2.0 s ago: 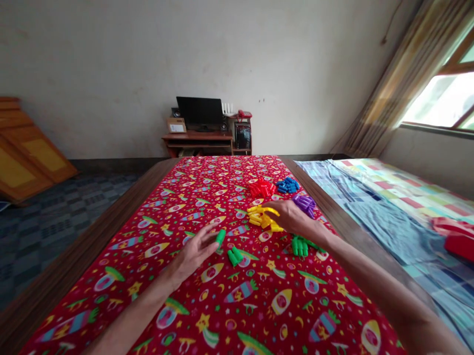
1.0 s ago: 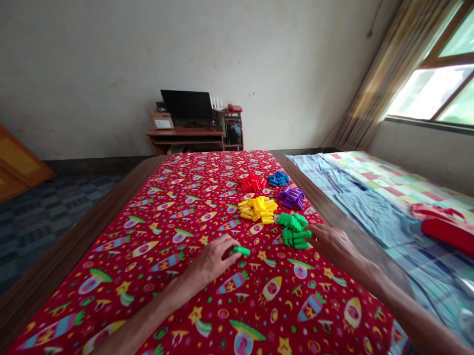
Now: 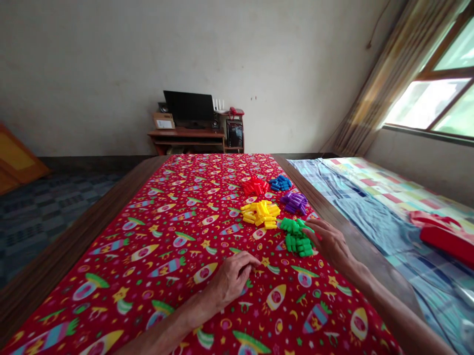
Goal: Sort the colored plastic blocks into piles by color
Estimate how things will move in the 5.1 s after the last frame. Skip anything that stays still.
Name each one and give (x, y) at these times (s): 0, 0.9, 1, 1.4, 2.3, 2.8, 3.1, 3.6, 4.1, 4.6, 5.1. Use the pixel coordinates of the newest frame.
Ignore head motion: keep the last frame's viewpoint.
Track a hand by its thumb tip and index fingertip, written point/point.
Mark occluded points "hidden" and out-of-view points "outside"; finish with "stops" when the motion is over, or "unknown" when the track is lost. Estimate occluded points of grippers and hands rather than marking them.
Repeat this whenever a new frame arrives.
left hand: (249, 267)/(259, 270) (196, 233)/(201, 234) (196, 234)/(201, 236) (196, 236)/(202, 238) (194, 237)/(202, 236) (194, 237)/(202, 238) stops
right hand: (305, 232)/(301, 228) (195, 248)/(197, 248) (194, 253)/(195, 249) (195, 255)/(196, 250) (195, 255)/(196, 251) (195, 255)/(196, 250) (196, 255)/(196, 252) (196, 256)/(196, 252) (196, 256)/(196, 252) (196, 255)/(195, 253) (320, 170)/(304, 175)

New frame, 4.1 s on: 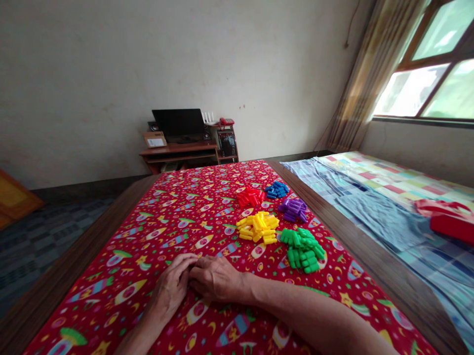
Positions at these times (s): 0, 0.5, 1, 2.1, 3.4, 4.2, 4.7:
heap of colored plastic blocks: (276, 222) (276, 222) (276, 222) (258, 237) (240, 248) (215, 254) (195, 264)
left hand: (188, 266)/(197, 264) (189, 266)/(198, 265) (189, 266)/(200, 265) (183, 269)/(196, 263) (183, 261)/(190, 248) (260, 293)/(261, 279) (154, 263)/(161, 254)
right hand: (191, 288)/(191, 282) (191, 287)/(189, 284) (316, 173)/(299, 179) (280, 173)/(275, 184) (246, 210)/(238, 216) (257, 251)/(253, 232) (240, 211)/(237, 209)

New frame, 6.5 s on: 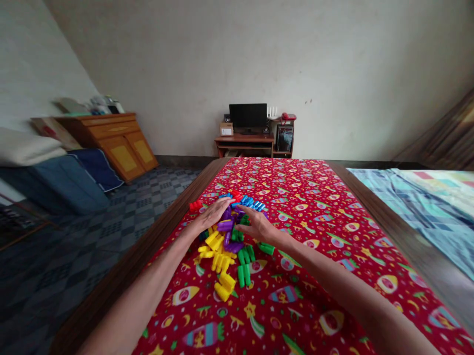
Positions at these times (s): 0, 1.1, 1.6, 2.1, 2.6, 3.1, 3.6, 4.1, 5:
heap of colored plastic blocks: (231, 239) (230, 228) (228, 234) (229, 235) (231, 236) (241, 237) (253, 236) (262, 239) (268, 244)
left hand: (227, 201)/(233, 200) (217, 200)/(224, 199) (236, 188)/(240, 191) unknown
right hand: (237, 227)/(234, 203) (246, 212)/(242, 205) (273, 199)/(269, 201) (274, 197)/(270, 199) (258, 207)/(251, 207) (262, 196)/(248, 200) (318, 181)/(313, 186) (315, 188)/(314, 199) (303, 193)/(296, 199)

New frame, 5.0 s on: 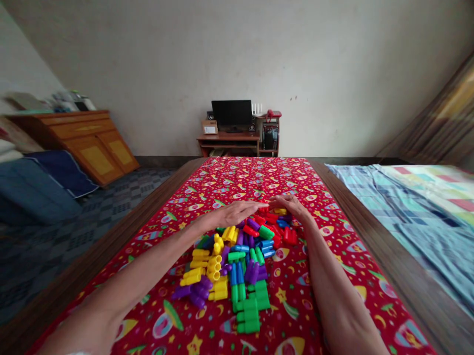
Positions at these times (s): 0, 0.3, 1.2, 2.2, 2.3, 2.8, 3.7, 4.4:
heap of colored plastic blocks: (236, 256) (235, 258) (257, 237) (246, 232) (243, 230) (246, 235) (242, 234) (242, 234)
yellow plastic block: (280, 211) (280, 211) (280, 211) (280, 211) (280, 211) (271, 215) (320, 193) (322, 195)
left hand: (257, 208)/(269, 207) (195, 308)/(193, 243) (279, 318)/(294, 303) (299, 272)/(297, 258) (291, 261)/(287, 249) (235, 207)/(241, 206) (213, 205)/(220, 208) (213, 205)/(221, 209)
right hand: (274, 198)/(269, 204) (276, 190)/(269, 193) (270, 199)/(268, 205) (274, 183)/(272, 191) (278, 186)/(277, 193) (273, 220)/(267, 214) (330, 195)/(326, 199) (264, 209)/(260, 204)

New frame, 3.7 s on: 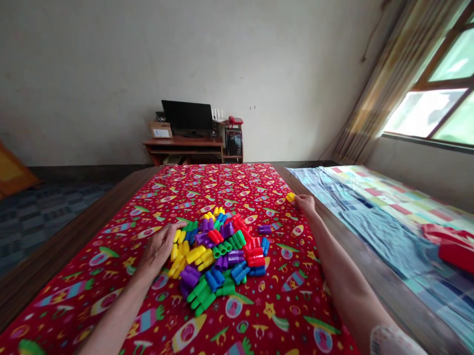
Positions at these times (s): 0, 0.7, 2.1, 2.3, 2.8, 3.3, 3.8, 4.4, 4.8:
red plastic block: (237, 220) (238, 220) (268, 205) (268, 206) (258, 201) (258, 201) hidden hidden hidden
red plastic block: hidden hidden (247, 226) (247, 226) (247, 226) (246, 221) (247, 206) (251, 193) (263, 204)
red plastic block: hidden hidden hidden hidden hidden hidden (245, 228) (232, 234) (229, 230)
left hand: (177, 226)/(186, 228) (178, 227)/(188, 229) (179, 228)/(187, 230) (179, 228)/(188, 229) (179, 228)/(188, 230) (179, 229)/(187, 230) (178, 227)/(187, 228) (227, 240)/(227, 241) (224, 236)/(225, 234)
right hand: (297, 197)/(294, 201) (240, 221)/(234, 216) (266, 210)/(265, 209) (267, 211)/(265, 209) (261, 205)/(255, 200) (241, 226)/(237, 220) (248, 205)/(244, 202) (252, 194)/(251, 190) (268, 204)/(265, 201)

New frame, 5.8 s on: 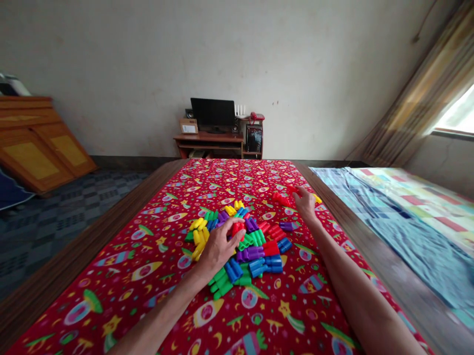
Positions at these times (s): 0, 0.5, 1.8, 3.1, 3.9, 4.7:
red plastic block: (238, 228) (239, 227) (276, 199) hidden hidden hidden
red plastic block: (264, 227) (264, 227) (264, 227) (270, 200) stops
red plastic block: (276, 233) (276, 233) (276, 233) (276, 233) (276, 235) (276, 196)
left hand: (244, 230)/(244, 224) (242, 229)/(241, 213) (237, 229)/(246, 227) (239, 230)/(248, 231) stops
right hand: (293, 192)/(291, 188) (271, 194)/(266, 195) (269, 203)/(278, 190) (272, 204)/(269, 194) (268, 234)/(266, 232) (277, 193)/(273, 195)

